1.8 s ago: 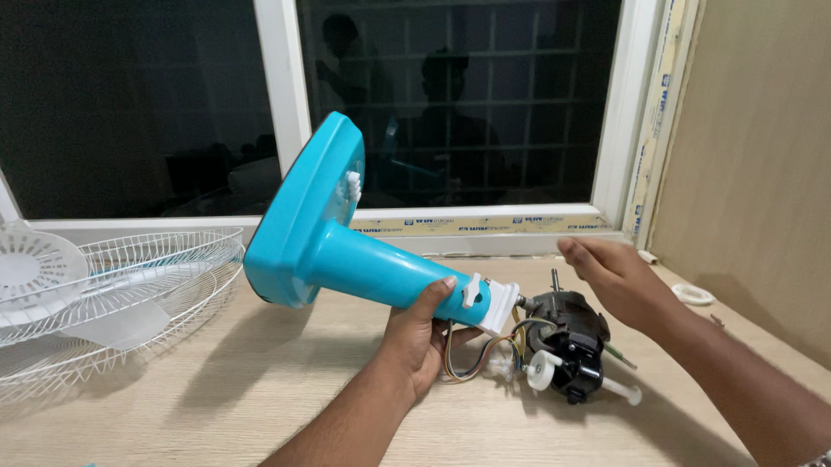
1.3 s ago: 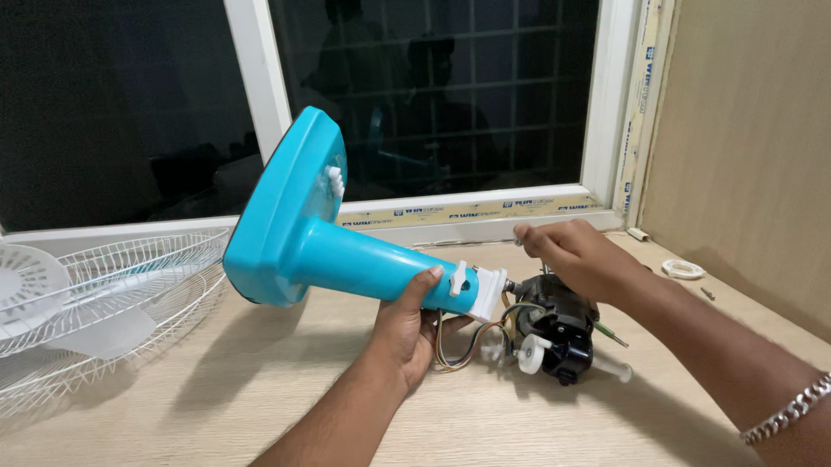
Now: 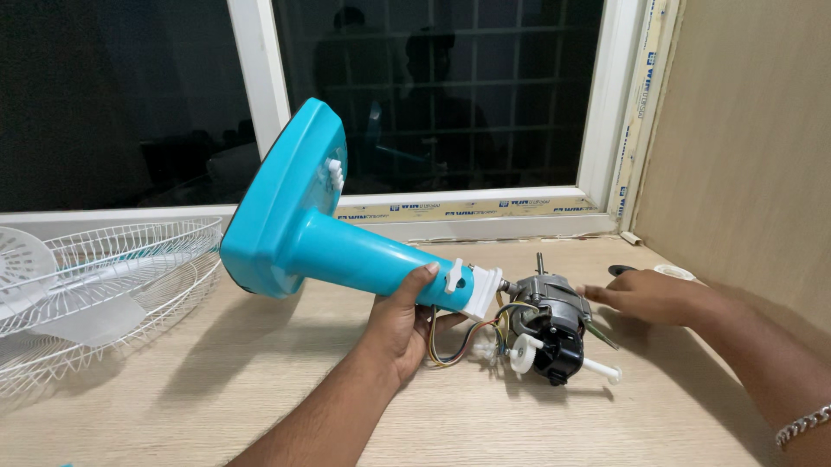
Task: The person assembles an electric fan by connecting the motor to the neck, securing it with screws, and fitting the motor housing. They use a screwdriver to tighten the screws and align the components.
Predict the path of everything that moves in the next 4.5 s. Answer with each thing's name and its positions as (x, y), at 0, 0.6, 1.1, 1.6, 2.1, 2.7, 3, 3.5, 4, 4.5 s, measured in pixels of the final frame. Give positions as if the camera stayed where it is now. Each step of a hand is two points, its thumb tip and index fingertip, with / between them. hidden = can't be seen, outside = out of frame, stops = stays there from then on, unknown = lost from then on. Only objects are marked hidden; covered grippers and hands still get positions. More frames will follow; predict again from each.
metal fan motor: (548, 323) (547, 323) (546, 323) (548, 321) (548, 322) (550, 323) (548, 323) (551, 341) (542, 347) (549, 350)
metal bolt: hidden (603, 302) (603, 302) (603, 302) (588, 276) (567, 239) (511, 244) (467, 272) (486, 254) (465, 285)
right hand: (589, 291)/(609, 302) (596, 285)/(618, 315) (593, 302)/(623, 325) (594, 287)/(619, 320) (599, 299)/(633, 327) (583, 249)/(565, 236) (522, 253)/(513, 244) (483, 277)/(472, 276) (490, 272)/(486, 264) (481, 283)/(475, 282)

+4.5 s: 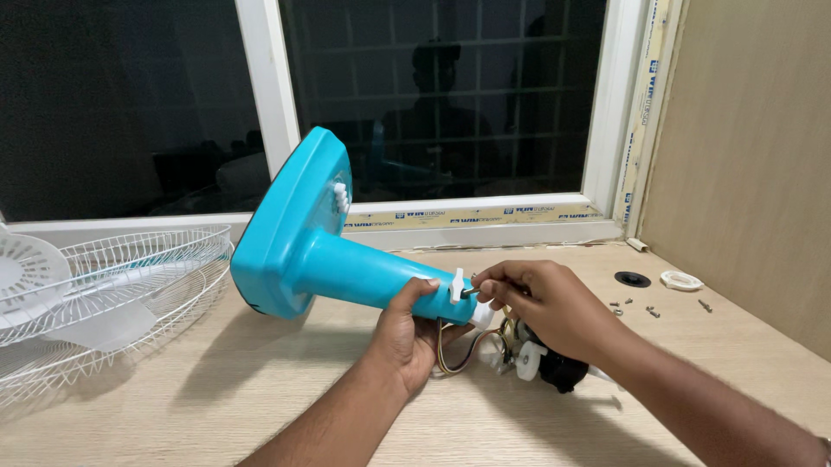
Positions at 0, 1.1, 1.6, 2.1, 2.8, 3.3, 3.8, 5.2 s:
turquoise fan stand: (326, 257) (333, 261) (342, 264) (350, 258) (342, 256) (341, 257) (341, 264) (357, 230)
metal fan motor: (553, 358) (557, 355) (551, 335) (545, 338) (535, 334) (542, 336) (541, 333) (545, 340)
white wing knob: (457, 285) (462, 285) (450, 275) (452, 268) (443, 261) (436, 276) (436, 278) (452, 268)
left hand: (434, 281)/(440, 282) (437, 283)/(442, 292) (429, 276)/(433, 281) (453, 279)/(418, 296) (451, 279)/(408, 296) (448, 285)/(411, 290) (448, 289)/(413, 296) (460, 282)/(419, 274)
right hand: (484, 290)/(479, 290) (472, 301)/(478, 280) (517, 288)/(519, 299) (515, 289)/(518, 292) (502, 277)/(520, 289) (515, 271)/(520, 293) (510, 276)/(512, 272) (465, 277)/(432, 259)

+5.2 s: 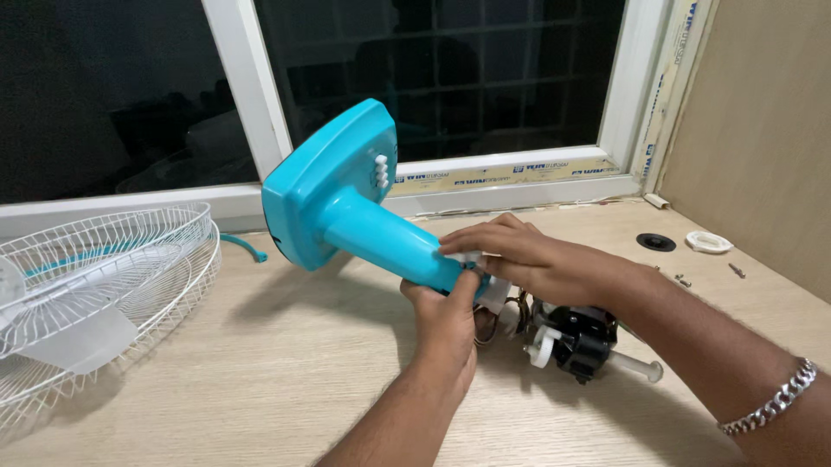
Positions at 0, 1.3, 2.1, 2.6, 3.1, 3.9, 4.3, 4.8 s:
white wing knob: (467, 257) (461, 262) (461, 265) (457, 268) (464, 274) stops
left hand: (476, 271)/(427, 261) (471, 273)/(426, 257) (473, 285)/(426, 262) (471, 284)/(422, 264) (474, 283)/(425, 264) (474, 287)/(425, 265) (479, 294)/(425, 264) (486, 298)/(425, 264)
right hand: (483, 267)/(443, 247) (468, 277)/(460, 252) (467, 272)/(458, 255) (482, 270)/(446, 249) (456, 264)/(443, 257) (445, 303)/(438, 269) (452, 272)/(446, 264) (463, 279)/(491, 272)

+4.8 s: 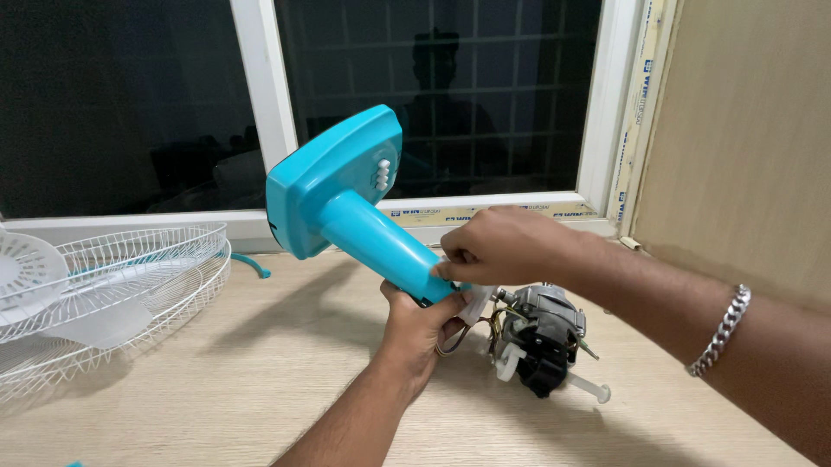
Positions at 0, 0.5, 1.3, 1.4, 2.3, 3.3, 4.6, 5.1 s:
right hand: (448, 275)/(473, 273) (459, 296)/(440, 271) (439, 266)/(471, 278) (444, 261)/(470, 264) (442, 276)/(474, 289) (448, 282)/(478, 281) (443, 277)/(469, 276) (474, 301)/(435, 276)

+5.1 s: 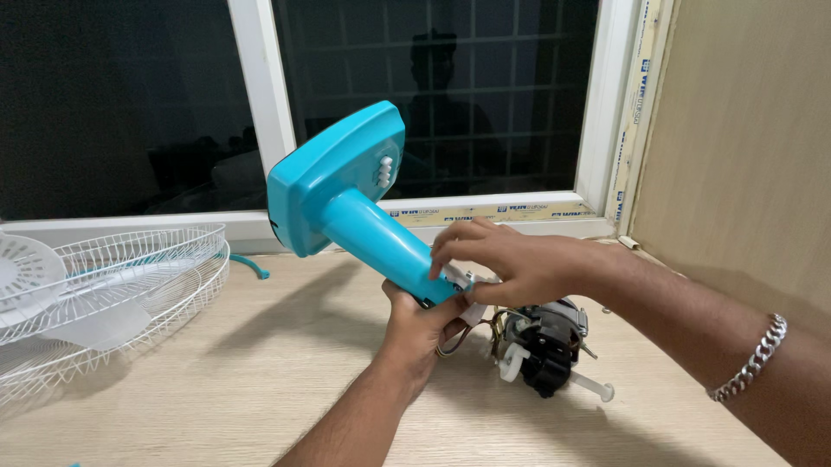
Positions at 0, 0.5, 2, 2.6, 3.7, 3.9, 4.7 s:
turquoise fan stand: (348, 211) (349, 214) (350, 213) (380, 210) (315, 257) (303, 260) (332, 227)
metal fan motor: (540, 340) (541, 340) (540, 338) (542, 333) (521, 312) (516, 308) (533, 327)
white wing knob: (457, 276) (452, 267) (451, 272) (455, 270) (413, 259) (408, 260) (438, 269)
left hand: (467, 291)/(419, 269) (469, 292)/(419, 266) (467, 291)/(417, 268) (460, 284)/(419, 265) (429, 260)/(404, 257) (426, 263)/(399, 264) (446, 287)/(393, 283)
right hand: (472, 303)/(434, 278) (447, 290)/(445, 270) (459, 282)/(454, 267) (508, 235)/(538, 229) (554, 231)/(542, 220) (550, 229)/(538, 222) (530, 271)/(528, 281)

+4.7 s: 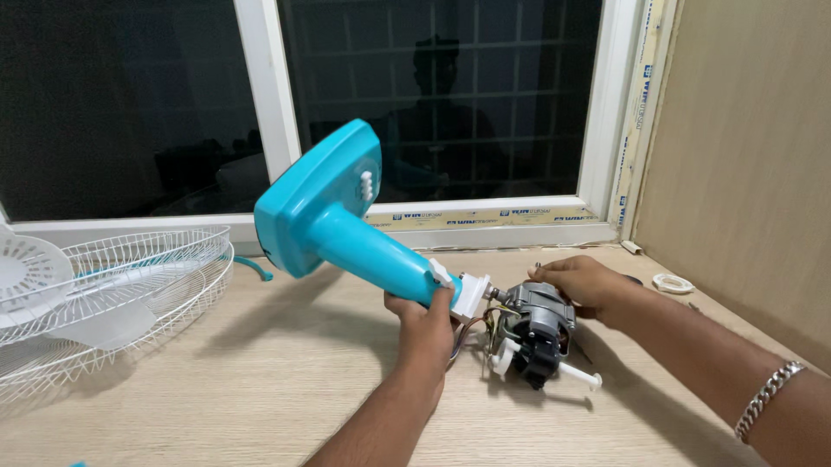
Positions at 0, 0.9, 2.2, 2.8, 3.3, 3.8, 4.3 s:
turquoise fan stand: (338, 230) (347, 226) (362, 223) (319, 257) (306, 260) (316, 250) (268, 294)
metal fan motor: (534, 328) (533, 333) (529, 319) (516, 301) (507, 308) (506, 317) (499, 324)
white wing knob: (440, 271) (444, 277) (423, 274) (406, 278) (401, 300) (407, 314) hidden
left hand: (448, 288)/(396, 284) (452, 284)/(400, 275) (426, 280)/(411, 279) (423, 276)/(417, 270) (419, 304)/(396, 292) (407, 291)/(403, 299) (411, 277)/(415, 291)
right hand: (531, 273)/(529, 283) (445, 267)/(435, 263) (535, 252)/(527, 245) (530, 274)/(518, 256) (518, 303)/(497, 285) (513, 349)/(484, 333) (504, 366)/(472, 358)

